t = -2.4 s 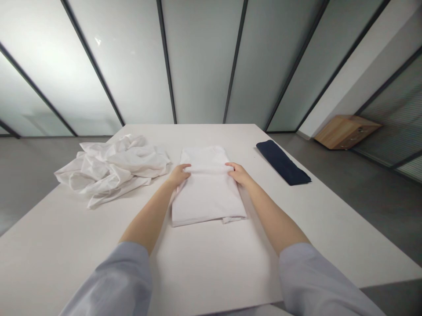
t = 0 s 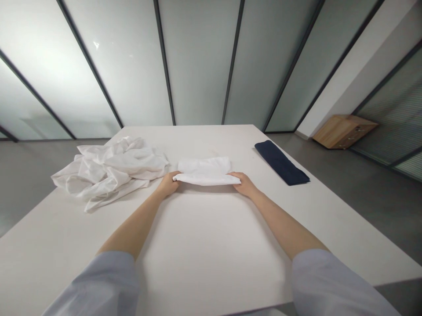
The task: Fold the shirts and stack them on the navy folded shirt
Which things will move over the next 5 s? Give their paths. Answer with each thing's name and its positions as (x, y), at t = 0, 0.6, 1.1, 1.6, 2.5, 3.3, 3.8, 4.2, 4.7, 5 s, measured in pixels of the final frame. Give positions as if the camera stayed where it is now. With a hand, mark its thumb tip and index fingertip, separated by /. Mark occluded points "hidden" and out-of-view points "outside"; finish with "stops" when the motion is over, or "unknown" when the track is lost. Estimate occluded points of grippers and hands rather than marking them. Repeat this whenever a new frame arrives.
white folded shirt: (206, 173) (205, 175) (206, 176) (206, 176) (208, 179) (264, 170) (278, 156) (282, 156) stops
left hand: (181, 181)/(186, 177) (178, 170)/(178, 170) (197, 182)/(194, 171) (192, 184)/(187, 170) (181, 176)/(178, 167) (181, 177)/(179, 170) (181, 178)/(179, 170) (182, 178)/(180, 171) (183, 180)/(183, 176) (183, 181)/(183, 176)
right hand: (231, 182)/(225, 178) (229, 175)/(228, 170) (218, 182)/(217, 171) (219, 180)/(219, 175) (214, 179)/(216, 175) (268, 166)/(275, 170) (279, 157)/(287, 153) (263, 164)/(270, 157) (223, 179)/(223, 173) (224, 180)/(224, 173)

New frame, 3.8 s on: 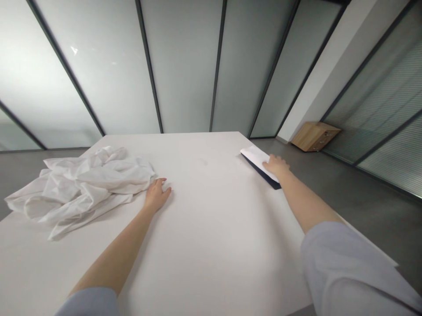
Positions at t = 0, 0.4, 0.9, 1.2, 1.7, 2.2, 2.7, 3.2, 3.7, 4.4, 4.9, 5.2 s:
white button-up shirt: (89, 180) (89, 180) (89, 180) (89, 180) (89, 180) (89, 180) (95, 175) (168, 145) (189, 175) (187, 185) (198, 190) (198, 191)
left hand: (168, 188)/(166, 180) (170, 189)/(168, 182) (171, 191)/(171, 186) (171, 192)/(171, 186) (171, 192)/(170, 186) (153, 180)/(149, 168) (99, 175)/(102, 173) (169, 153)/(164, 136) (187, 197)/(191, 194) (168, 184)/(172, 176) (187, 194)/(192, 189) (189, 181)/(192, 183)
right hand: (264, 162)/(271, 159) (250, 170)/(256, 163) (213, 187)/(212, 181) (213, 188)/(213, 181) (213, 188)/(212, 181) (212, 188)/(212, 181) (213, 187)/(212, 181) (222, 178)/(221, 171) (221, 176)/(220, 171) (206, 193)/(201, 194) (209, 188)/(207, 182) (201, 196)/(194, 190)

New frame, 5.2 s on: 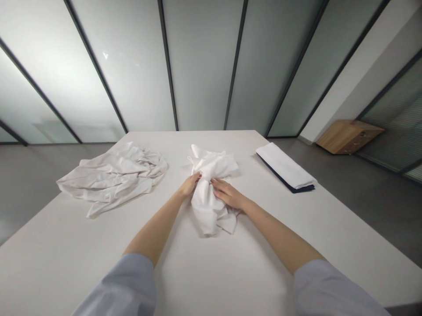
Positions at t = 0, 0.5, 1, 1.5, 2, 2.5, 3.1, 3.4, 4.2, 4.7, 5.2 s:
white button-up shirt: (211, 187) (204, 185) (206, 175) (215, 177) (216, 179) (211, 180) (216, 177) stops
left hand: (202, 177)/(205, 179) (193, 171)/(194, 176) unknown
right hand: (213, 193)/(207, 186) (221, 189)/(215, 182) (236, 182)/(238, 179) (232, 184)/(235, 180) (230, 184)/(235, 177) (223, 190)/(221, 183) (226, 182)/(230, 179) (229, 182)/(225, 181) (216, 196)/(211, 181) (215, 192)/(213, 182) (213, 198)/(214, 187)

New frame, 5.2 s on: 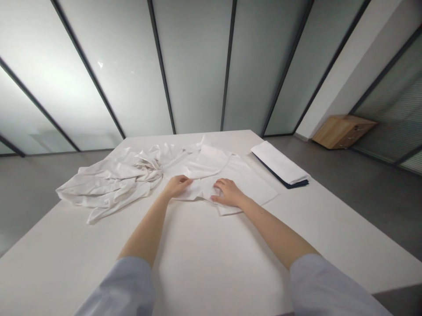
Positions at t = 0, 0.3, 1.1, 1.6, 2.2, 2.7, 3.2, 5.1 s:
white button-up shirt: (211, 176) (211, 175) (204, 170) (207, 183) (206, 188) (206, 193) (212, 193) (208, 212)
left hand: (193, 181)/(190, 183) (201, 192)/(197, 180) (186, 172)/(184, 174) (138, 168)/(134, 171) (188, 194)/(188, 186) (192, 190)/(188, 181) (194, 192)/(187, 184) (192, 162)/(188, 154)
right hand: (211, 198)/(212, 188) (212, 196)/(211, 188) (216, 170)/(210, 176) (220, 190)/(221, 180) (224, 190)/(225, 182) (209, 181)/(208, 184) (276, 150)/(277, 145) (212, 156)/(214, 150)

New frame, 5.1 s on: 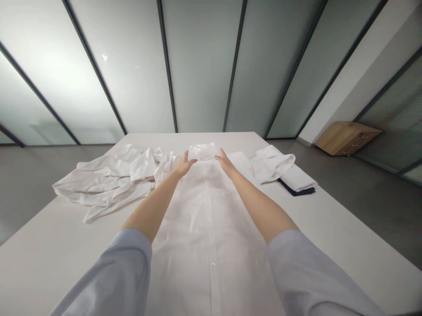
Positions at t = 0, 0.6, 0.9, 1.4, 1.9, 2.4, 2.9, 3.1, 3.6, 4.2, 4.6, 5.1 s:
left hand: (195, 163)/(191, 154) (199, 180)/(194, 173) (200, 185)/(192, 176) (199, 186)/(191, 176) (199, 186)/(191, 176) (197, 182)/(193, 182) (185, 180)/(186, 179) (188, 178)/(190, 174) (192, 180)/(193, 186) (196, 189)/(195, 185) (176, 204)/(182, 194) (184, 192)/(182, 184)
right hand: (216, 157)/(217, 150) (220, 187)/(225, 177) (220, 182)/(223, 174) (261, 172)/(257, 166) (243, 151)/(237, 146) (230, 186)/(226, 185) (237, 183)/(238, 169) (237, 185)/(234, 182) (233, 192)/(233, 192) (253, 175)/(250, 178) (252, 175)/(249, 179) (246, 176)/(243, 176)

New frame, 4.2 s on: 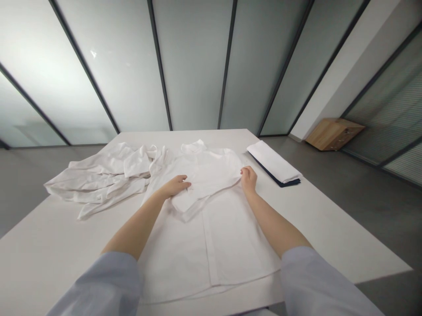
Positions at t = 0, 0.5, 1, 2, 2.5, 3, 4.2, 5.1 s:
left hand: (189, 185)/(189, 181) (170, 198)/(175, 190) (177, 187)/(176, 181) (188, 186)/(183, 176) (152, 166)/(147, 159) unknown
right hand: (244, 170)/(241, 172) (243, 170)/(240, 173) (237, 171)/(235, 171) (221, 184)/(221, 178) unknown

